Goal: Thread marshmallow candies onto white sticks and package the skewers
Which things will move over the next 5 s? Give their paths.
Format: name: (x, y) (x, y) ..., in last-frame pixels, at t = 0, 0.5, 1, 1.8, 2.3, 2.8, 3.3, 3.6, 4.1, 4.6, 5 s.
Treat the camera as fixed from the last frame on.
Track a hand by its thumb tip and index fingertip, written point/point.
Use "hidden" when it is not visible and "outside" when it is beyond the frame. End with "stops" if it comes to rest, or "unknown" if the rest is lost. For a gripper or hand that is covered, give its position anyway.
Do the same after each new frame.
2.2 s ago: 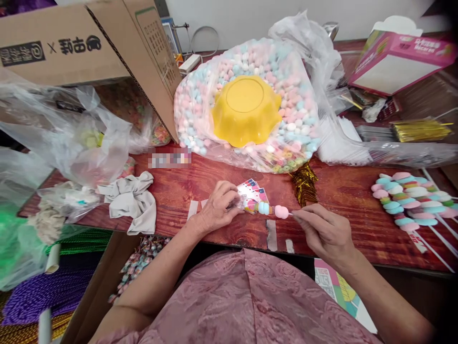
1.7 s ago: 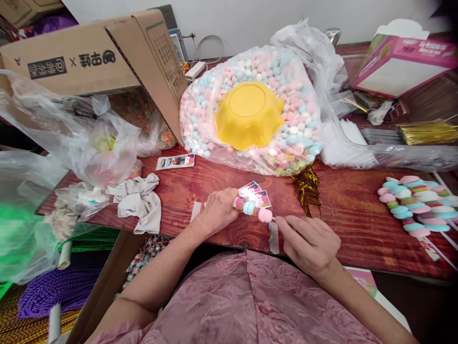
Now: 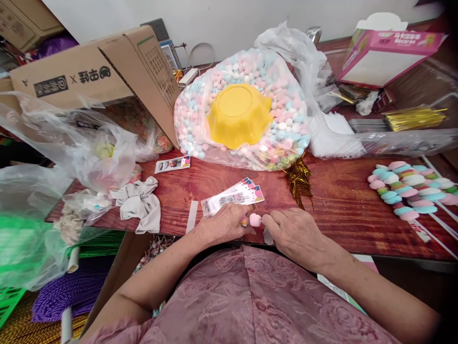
marshmallow skewer with pink bottom candy: (246, 221) (239, 215) (237, 217) (228, 234) (237, 214) (240, 229) (233, 237) (230, 249) (239, 241) (247, 233) (253, 227)
clear printed candy wrapper: (243, 221) (236, 216) (235, 218) (225, 236) (237, 214) (239, 234) (231, 243) (225, 254) (235, 245) (244, 236) (251, 230)
left hand: (248, 228)/(248, 222) (247, 238)/(249, 212) (238, 222)/(236, 217) (251, 219)/(247, 230) (245, 200)/(241, 216) (243, 214)/(247, 226) (243, 211)/(241, 222) (249, 229)/(245, 240) (251, 225)/(246, 236) (257, 232)/(254, 243) (260, 221)/(259, 231)
right hand: (273, 223)/(271, 230) (265, 216)/(259, 217) (272, 214)/(273, 222) (266, 208)/(261, 212) (249, 208)/(251, 200) (250, 209)/(243, 209) (253, 217)/(237, 213) (257, 226)/(250, 228) (256, 223)/(246, 220) (265, 230)/(265, 235) (315, 199)/(316, 203)

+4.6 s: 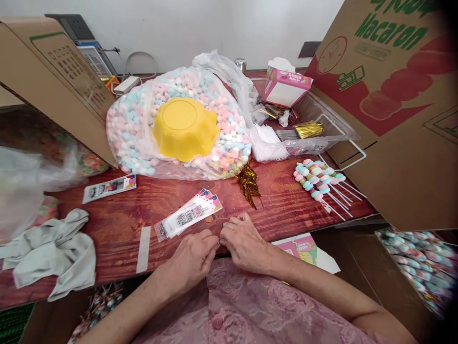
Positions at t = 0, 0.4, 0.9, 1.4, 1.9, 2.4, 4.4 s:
marshmallow skewer with pink bottom candy: (205, 251) (210, 242) (195, 254) (200, 236) (203, 234) (198, 237) (200, 223)
clear printed candy wrapper: (202, 255) (209, 246) (193, 260) (199, 239) (198, 240) (197, 240) (200, 223)
gold twist tie: hidden hidden (259, 199) (205, 225) (204, 225) (203, 224) hidden
left hand: (217, 245)/(215, 257) (216, 234)/(217, 244) (210, 226)/(209, 233) (203, 228)/(209, 233) (204, 231)/(206, 243) (203, 225)/(202, 240) (193, 203)/(195, 185)
right hand: (224, 240)/(225, 245) (261, 198)/(263, 202) (263, 200)/(261, 203) (213, 226)/(201, 223) (212, 229)/(202, 223) (211, 232)/(212, 232) (201, 222)/(209, 232)

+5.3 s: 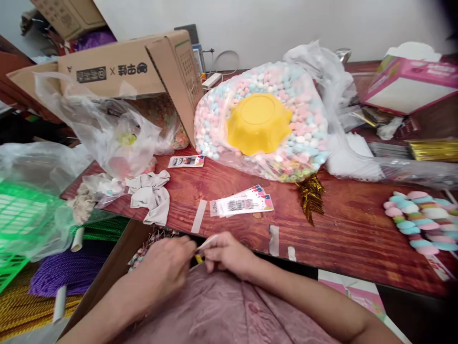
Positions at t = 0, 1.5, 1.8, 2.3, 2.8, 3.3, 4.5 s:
marshmallow skewer with blue and pink ends: hidden (361, 223) (313, 224) (307, 219) (305, 219) (300, 217) (284, 223)
left hand: (182, 255)/(187, 261) (248, 207)/(248, 212) (250, 208)/(251, 215) (253, 212)/(254, 215) (244, 209)/(247, 215) (246, 207)/(242, 208) (249, 211)/(243, 214)
right hand: (210, 251)/(203, 258) (385, 252)/(382, 240) (341, 243)/(335, 236) (333, 239)/(328, 234) (332, 240)/(327, 236) (326, 237)/(321, 233) (323, 239)/(313, 234)

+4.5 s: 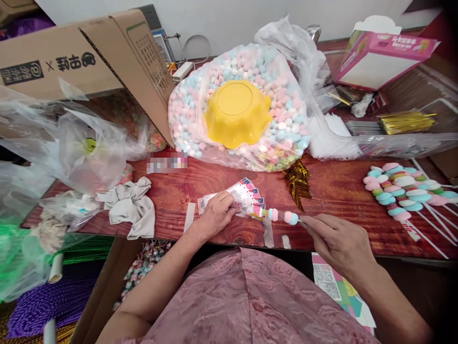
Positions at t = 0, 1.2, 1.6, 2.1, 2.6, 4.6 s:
marshmallow skewer with blue and pink ends: (273, 214) (249, 212) (247, 213) (250, 220) (244, 220) hidden
clear printed candy wrapper: (240, 206) (244, 211) (246, 214) (249, 221) (242, 220) hidden
left hand: (237, 207)/(232, 212) (239, 213)/(233, 215) (247, 214)/(244, 211) (253, 220)/(249, 215) (264, 212)/(258, 215) (247, 233)/(248, 234)
right hand: (311, 224)/(302, 221) (285, 225)/(276, 227) (286, 225)/(273, 221) (270, 223)/(259, 227) (275, 205)/(268, 209) (256, 217)/(248, 221)

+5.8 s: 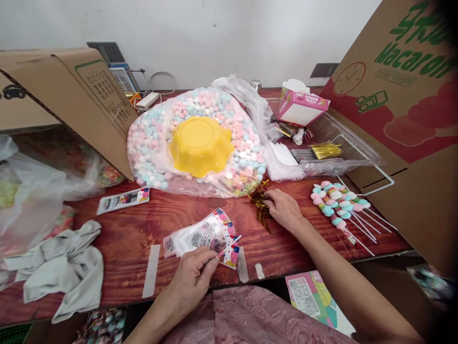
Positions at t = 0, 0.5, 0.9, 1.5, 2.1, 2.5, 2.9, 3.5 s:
marshmallow skewer with blue and pink ends: (217, 256) (212, 264) (215, 266) (207, 255) (191, 269) (194, 267) (182, 312) (165, 338)
clear printed candy wrapper: (215, 260) (207, 274) (210, 276) (206, 261) (190, 273) (193, 270) (173, 327) (159, 337)
gold twist tie: hidden (274, 213) (232, 244) (226, 244) (194, 249) (195, 252) (200, 292) outside
left hand: (217, 257)/(216, 273) (226, 249)/(227, 259) (230, 252)/(232, 260) (212, 248)/(217, 255) (197, 260)/(199, 273) (197, 265)/(195, 284) (195, 298)/(198, 301) outside/(181, 337)
right hand: (269, 198)/(265, 198) (278, 211)/(271, 208) (236, 244)/(231, 244) (234, 250)/(227, 249) (210, 262)/(207, 252) (205, 266)/(208, 271) (203, 289)/(199, 297) outside/(191, 343)

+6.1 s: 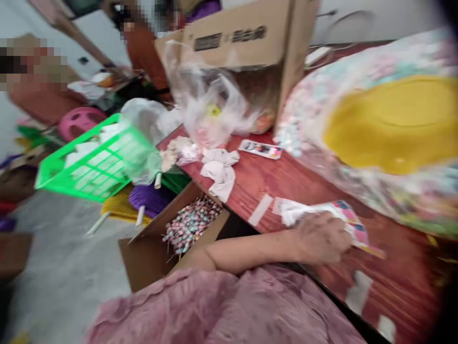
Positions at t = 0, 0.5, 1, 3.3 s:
left hand: (337, 242)/(334, 241) (324, 236)/(321, 239) (321, 235)/(322, 238) (327, 230)/(325, 232)

